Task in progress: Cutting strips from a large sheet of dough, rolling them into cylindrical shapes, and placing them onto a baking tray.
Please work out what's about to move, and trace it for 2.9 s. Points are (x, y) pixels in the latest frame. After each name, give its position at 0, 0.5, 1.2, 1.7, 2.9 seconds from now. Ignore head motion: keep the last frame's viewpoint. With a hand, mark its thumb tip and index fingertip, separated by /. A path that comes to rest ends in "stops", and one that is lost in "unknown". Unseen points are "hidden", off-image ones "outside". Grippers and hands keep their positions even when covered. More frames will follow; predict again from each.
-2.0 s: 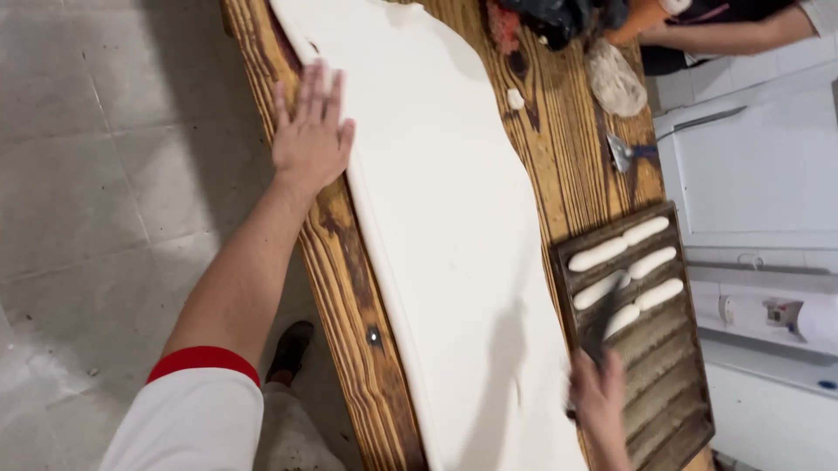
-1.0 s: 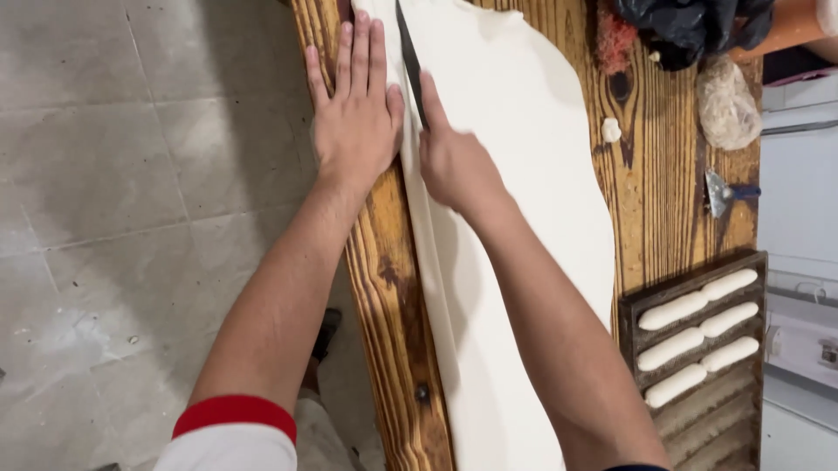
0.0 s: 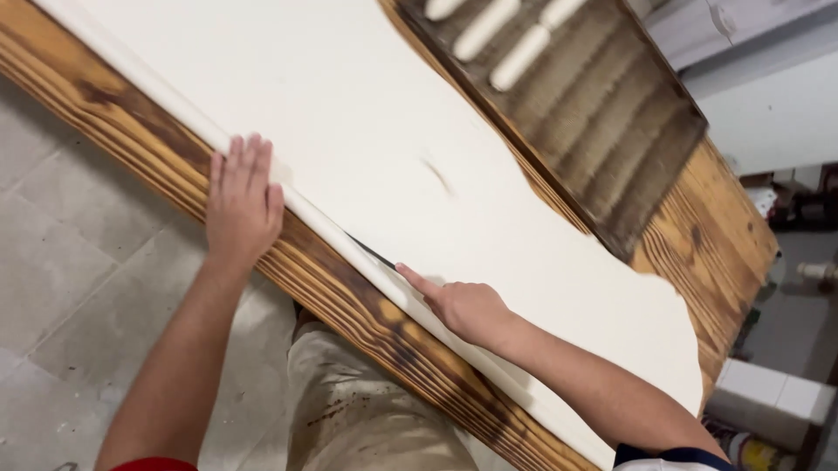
black-handled kitchen knife: (380, 258) (575, 421) outside outside outside
left hand: (277, 186)/(271, 147) (512, 395)/(520, 360) outside outside outside
right hand: (434, 302)/(407, 269) (618, 456)/(590, 426) outside outside outside

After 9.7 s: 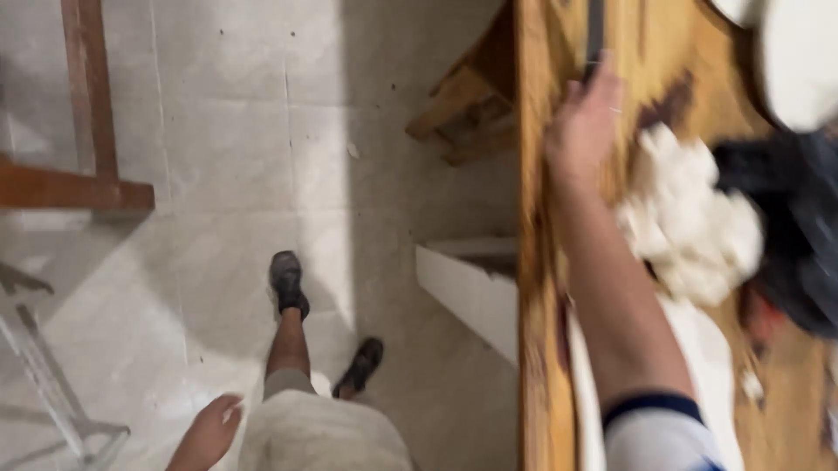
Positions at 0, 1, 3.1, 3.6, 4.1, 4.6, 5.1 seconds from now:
black-handled kitchen knife: (594, 46) hidden outside outside outside outside outside
tiny dough scrap: (352, 150) (379, 103) hidden hidden hidden hidden hidden
left hand: (242, 403)/(242, 393) (383, 80)/(378, 86) outside outside outside outside outside
right hand: (580, 84)/(612, 53) outside outside outside unknown

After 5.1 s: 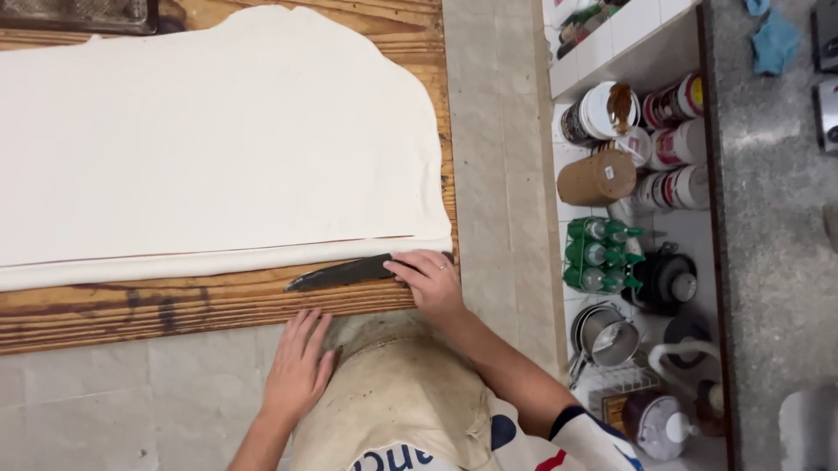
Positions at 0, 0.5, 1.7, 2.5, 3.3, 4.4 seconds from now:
black-handled kitchen knife: (360, 271) (371, 248) (128, 306) (23, 279) outside outside
left hand: (331, 352)/(327, 316) (290, 265)/(213, 242) outside outside outside outside
right hand: (407, 268)/(389, 265) (406, 261)/(396, 250) (125, 366)/(142, 300) (69, 289)/(41, 269) outside outside

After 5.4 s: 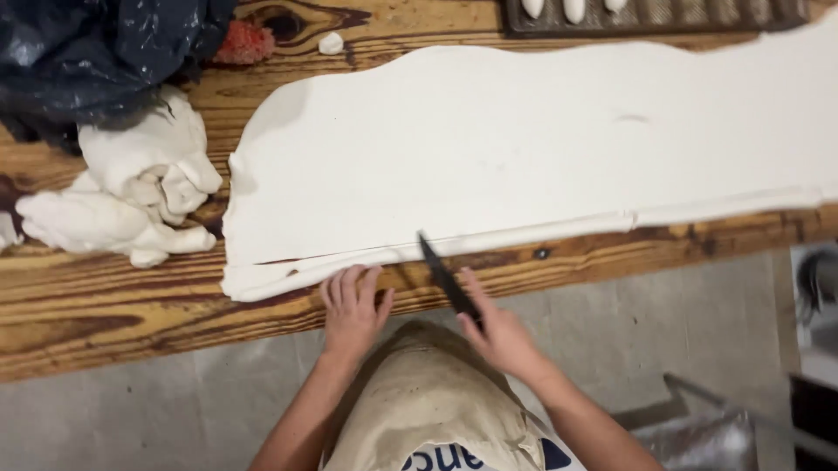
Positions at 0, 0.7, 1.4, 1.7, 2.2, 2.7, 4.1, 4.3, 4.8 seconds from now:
black-handled kitchen knife: (449, 281) (352, 348) (345, 344) (381, 315) (408, 9) outside outside stops
long rolled dough strip: (524, 235) (524, 235) (524, 235) (524, 235) (524, 235) (524, 235) (492, 237) (482, 267) (486, 251)
short dough strip offcut: (308, 275) (282, 271) (179, 304) (34, 180) (92, 130) hidden hidden hidden hidden
left hand: (391, 290)/(378, 267) (321, 286)/(315, 269) (186, 301)/(185, 286) (76, 213)/(73, 169) (186, 161)/(133, 106) unknown
right hand: (459, 317)/(462, 267) (390, 372)/(384, 318) (381, 371)/(381, 321) (398, 338)/(415, 286) (434, 92)/(427, 39) (418, 9)/outside (588, 237)/(577, 227) (581, 257)/(574, 251) (519, 263)/(517, 226)

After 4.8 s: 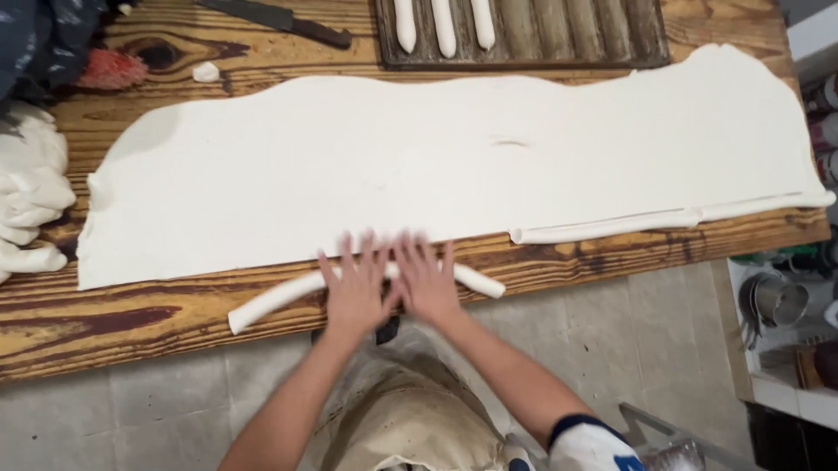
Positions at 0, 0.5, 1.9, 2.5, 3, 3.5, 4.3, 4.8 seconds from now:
long rolled dough strip: (367, 272) (369, 261) (355, 294) (358, 281) (361, 270) (362, 293) (362, 296) (361, 285)
left hand: (401, 288)/(386, 246) (360, 285)/(347, 240) (231, 308)/(231, 279) (239, 272)/(196, 245) (270, 306)/(247, 274) (191, 287)/(200, 239) (245, 282)/(246, 241) (252, 275)/(251, 243)
right hand: (398, 282)/(393, 245) (420, 270)/(421, 233) (493, 258)/(484, 238) (473, 242)/(480, 208) (470, 269)/(465, 242) (509, 225)/(483, 208) (486, 249)/(461, 227) (481, 241)/(466, 218)

